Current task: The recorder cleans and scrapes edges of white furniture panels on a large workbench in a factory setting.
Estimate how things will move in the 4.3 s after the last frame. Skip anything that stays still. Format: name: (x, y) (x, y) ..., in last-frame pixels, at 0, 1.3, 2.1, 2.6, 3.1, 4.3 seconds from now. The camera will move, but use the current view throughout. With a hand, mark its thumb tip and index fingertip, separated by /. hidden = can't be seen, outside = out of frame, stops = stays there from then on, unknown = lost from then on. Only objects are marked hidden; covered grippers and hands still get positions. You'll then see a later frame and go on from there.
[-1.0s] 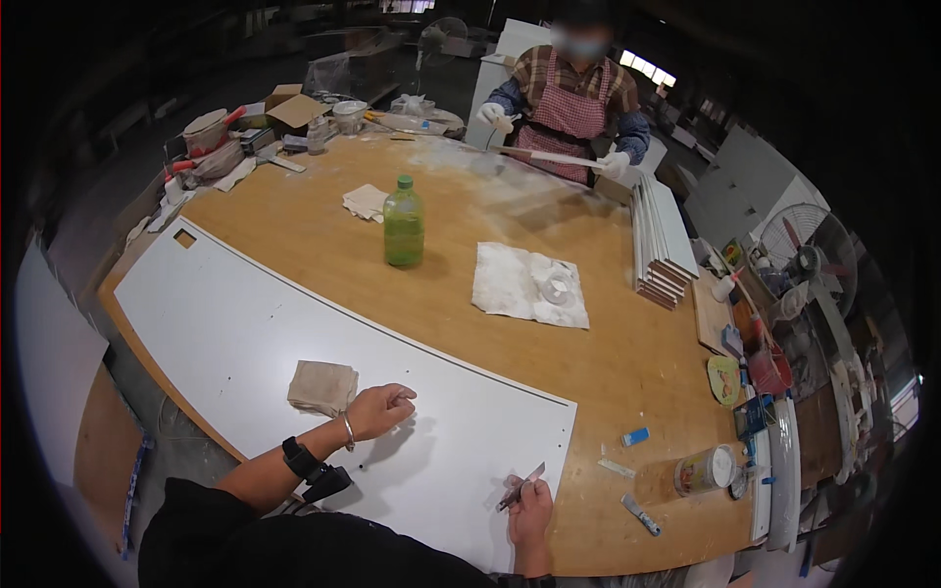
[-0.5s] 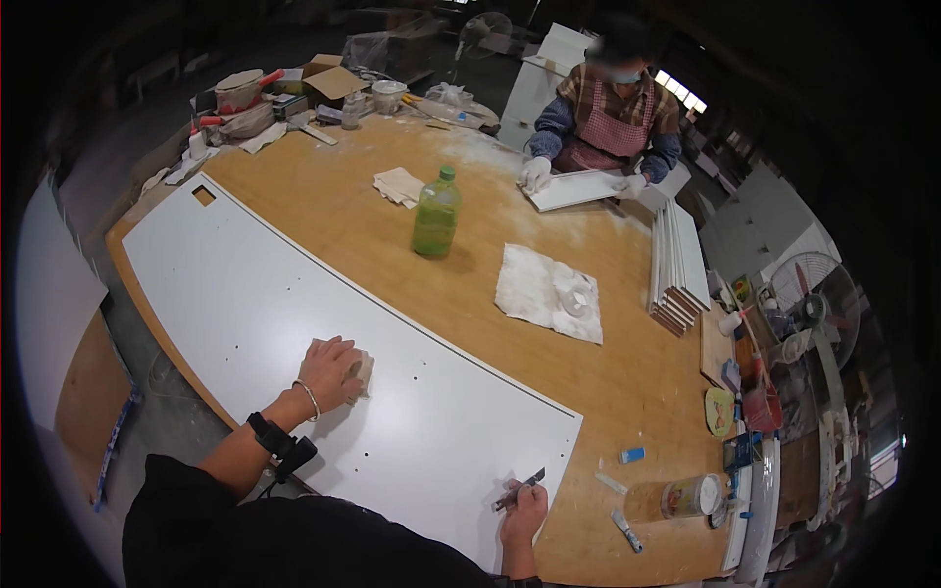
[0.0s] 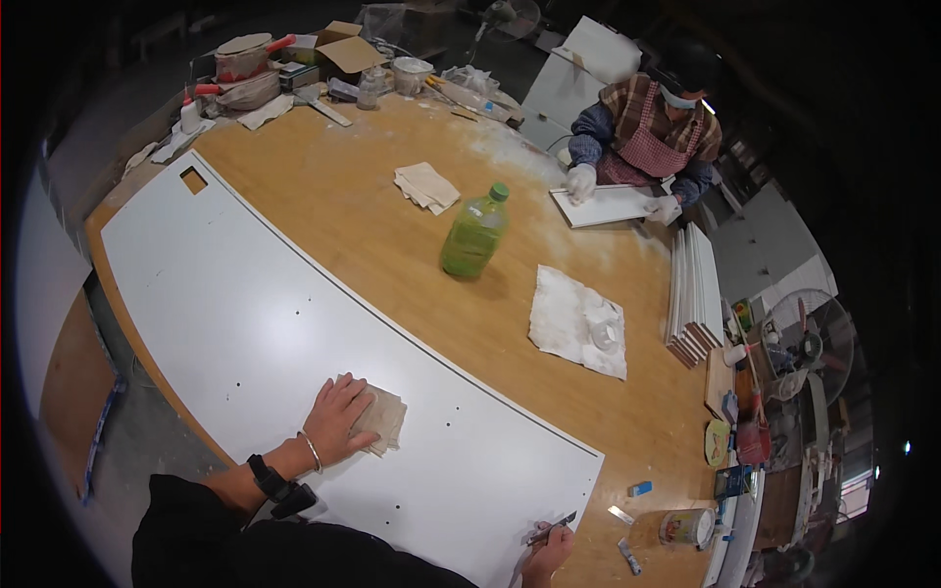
folded beige-brown cloth pad: (373, 416) (379, 411) (400, 436) (408, 453) (384, 455) (336, 450)
flat metal scraper blade: (551, 529) (541, 521) (541, 524) (592, 534) (625, 497) (616, 508)
left hand: (373, 441)/(368, 397) (369, 424)/(367, 385) (378, 460)/(392, 419) (382, 483)/(393, 429) (370, 451)/(368, 430) (343, 447)/(364, 426)
right hand: (556, 526)/(552, 528) (536, 519)/(534, 516) (541, 517)/(538, 514) (586, 530)/(582, 529) (616, 504)/(620, 499) (359, 450)/(376, 420)

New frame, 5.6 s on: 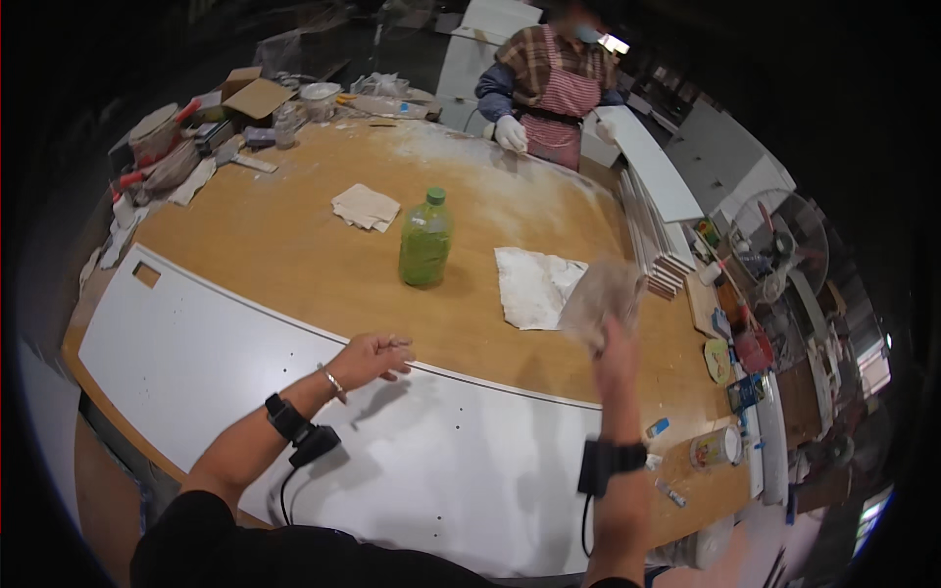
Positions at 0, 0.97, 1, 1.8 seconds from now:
folded beige-brown cloth pad: (601, 303) (459, 474) (463, 472) (448, 447)
green plastic bottle: (425, 241) (421, 257) (424, 262) (372, 362)
left hand: (403, 350)/(403, 338) (432, 279)/(412, 226) (432, 287)/(416, 232) (361, 366)/(402, 359)
right hand: (605, 317)/(603, 301) (473, 475)/(460, 463) (481, 471)/(467, 458) (475, 448)/(456, 425)

